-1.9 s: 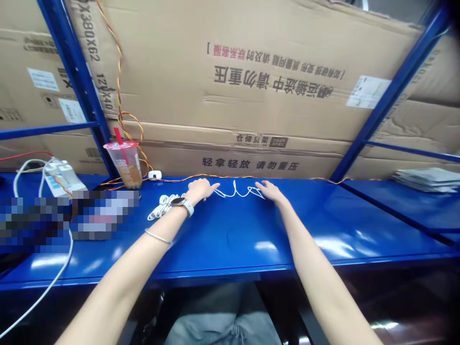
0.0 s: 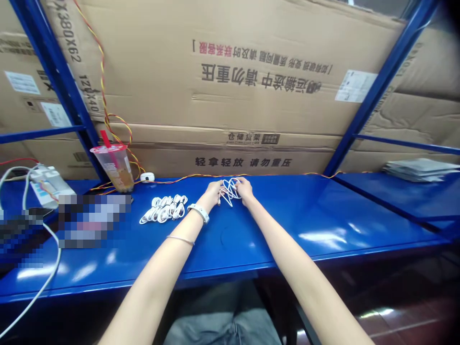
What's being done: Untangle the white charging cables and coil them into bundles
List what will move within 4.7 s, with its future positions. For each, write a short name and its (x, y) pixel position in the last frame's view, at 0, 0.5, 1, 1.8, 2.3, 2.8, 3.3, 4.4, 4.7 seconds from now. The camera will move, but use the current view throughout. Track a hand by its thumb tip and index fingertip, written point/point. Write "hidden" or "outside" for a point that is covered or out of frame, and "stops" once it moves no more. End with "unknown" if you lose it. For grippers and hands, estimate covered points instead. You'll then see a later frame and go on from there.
white charging cable: (229, 191) (232, 187) (228, 189) (212, 195) (218, 199) (215, 198) (187, 175) (210, 182) (202, 179)
right hand: (238, 183)/(233, 179) (238, 183)/(244, 170) (224, 179)/(224, 188) (220, 195)/(221, 195) (227, 179)/(228, 180) (216, 182)/(218, 176) (217, 191)/(215, 188) (216, 173)/(213, 172) (214, 176)/(214, 168)

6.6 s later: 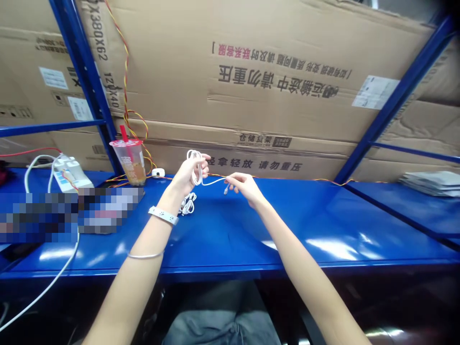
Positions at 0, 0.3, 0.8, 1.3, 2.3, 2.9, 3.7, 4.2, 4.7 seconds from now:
white charging cable: (196, 167) (190, 162) (206, 167) (216, 178) (217, 180) (224, 188) (221, 170) (210, 167) (232, 179)
black twist tie: (230, 237) (230, 237) (230, 237) (230, 237) (230, 237) (230, 237) (230, 237) (231, 221) (234, 191)
left hand: (208, 160)/(208, 159) (198, 147)/(193, 150) (217, 163)/(212, 171) (230, 178)/(225, 184) (232, 180)/(224, 184) (238, 194)/(224, 196) (220, 177)/(220, 179) (211, 173)/(212, 178) (236, 183)/(233, 189)
right hand: (225, 178)/(224, 183) (212, 194)/(215, 193) (217, 187)/(212, 191) (234, 167)/(238, 174) (226, 176)/(225, 174) (224, 179)/(227, 185) (230, 196)/(231, 195) (230, 220)/(233, 219) (232, 186)/(233, 187)

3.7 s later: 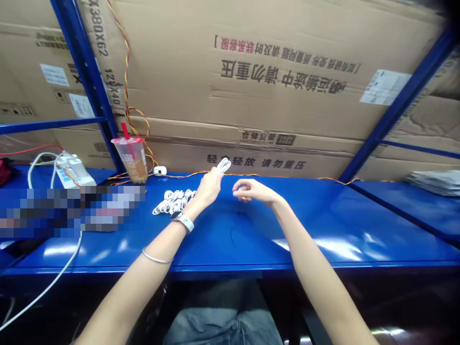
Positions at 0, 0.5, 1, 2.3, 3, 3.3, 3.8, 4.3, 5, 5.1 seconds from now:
white charging cable: (223, 168) (212, 165) (234, 177) (245, 187) (235, 175) (235, 174) (234, 173) (237, 176) (236, 182) (236, 184)
black twist tie: (232, 236) (234, 220) (237, 189) hidden hidden hidden hidden hidden hidden hidden
left hand: (222, 175)/(222, 177) (213, 171)/(214, 176) (239, 181)/(236, 187) (245, 189)/(236, 198) (237, 175)/(231, 184) (234, 175)/(230, 184) (230, 176)/(227, 184) (233, 181)/(232, 181) (237, 188)/(235, 189) (237, 190)/(235, 191)
right hand: (232, 194)/(234, 193) (233, 219)/(235, 218) (235, 184)/(235, 185) (251, 179)/(245, 176) (237, 180)/(235, 185) (236, 181)/(234, 187) (234, 182)/(233, 189) (237, 182)/(241, 191) stops

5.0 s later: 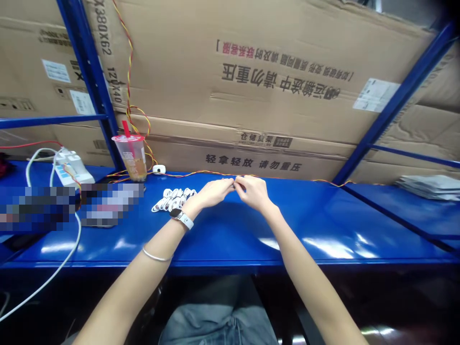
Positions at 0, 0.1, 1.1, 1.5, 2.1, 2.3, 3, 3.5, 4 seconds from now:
white charging cable: (234, 182) (234, 184) (237, 190) (237, 190) (241, 189) (241, 188) (237, 185) (213, 170) (200, 198)
left hand: (235, 188)/(234, 189) (235, 190)/(233, 191) (233, 194)/(230, 191) (232, 191)/(231, 187) (232, 186)/(235, 186) (232, 185)/(236, 183) (233, 186)/(235, 185) (216, 172)/(214, 180) (206, 197)/(199, 194)
right hand: (236, 184)/(237, 189) (236, 184)/(237, 190) (233, 186)/(239, 185) (235, 187)/(237, 186) (235, 182)/(239, 185) (236, 181)/(242, 186) (243, 168)/(234, 179) (235, 175)/(230, 179) (230, 184)/(225, 183)

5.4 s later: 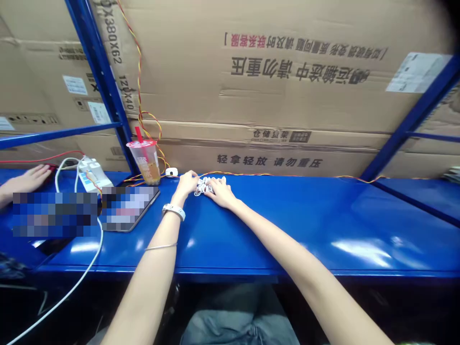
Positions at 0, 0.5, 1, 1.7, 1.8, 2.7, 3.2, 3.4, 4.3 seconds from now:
pile of coiled white cables: (205, 186) (216, 182) (214, 181) (211, 183) (210, 182) (207, 184) stops
white charging cable: hidden hidden hidden (239, 187) (236, 186) (233, 178) (235, 174) (233, 175) (228, 176)
right hand: (204, 192)/(205, 185) (221, 183)/(226, 171) (225, 194)/(222, 183) (234, 191)/(236, 186) (235, 188)/(237, 185) (234, 178)/(235, 179) (236, 177)/(237, 179) (237, 179)/(235, 180) (241, 176)/(240, 177)

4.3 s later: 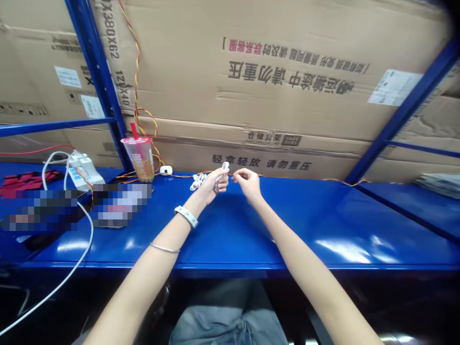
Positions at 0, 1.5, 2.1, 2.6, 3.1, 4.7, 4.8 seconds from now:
white charging cable: (222, 175) (203, 168) (211, 165) (218, 169) (213, 165) (216, 168) hidden
left hand: (232, 171)/(224, 175) (216, 162)/(214, 166) (219, 164)/(217, 167) (230, 168)/(227, 173) (224, 165)/(222, 172) (225, 171)/(221, 175) unknown
right hand: (235, 175)/(234, 176) (234, 175)/(235, 178) (223, 177)/(225, 175) (236, 165)/(236, 179) (235, 167)/(240, 183) (231, 184)/(229, 192) (232, 183)/(230, 192)

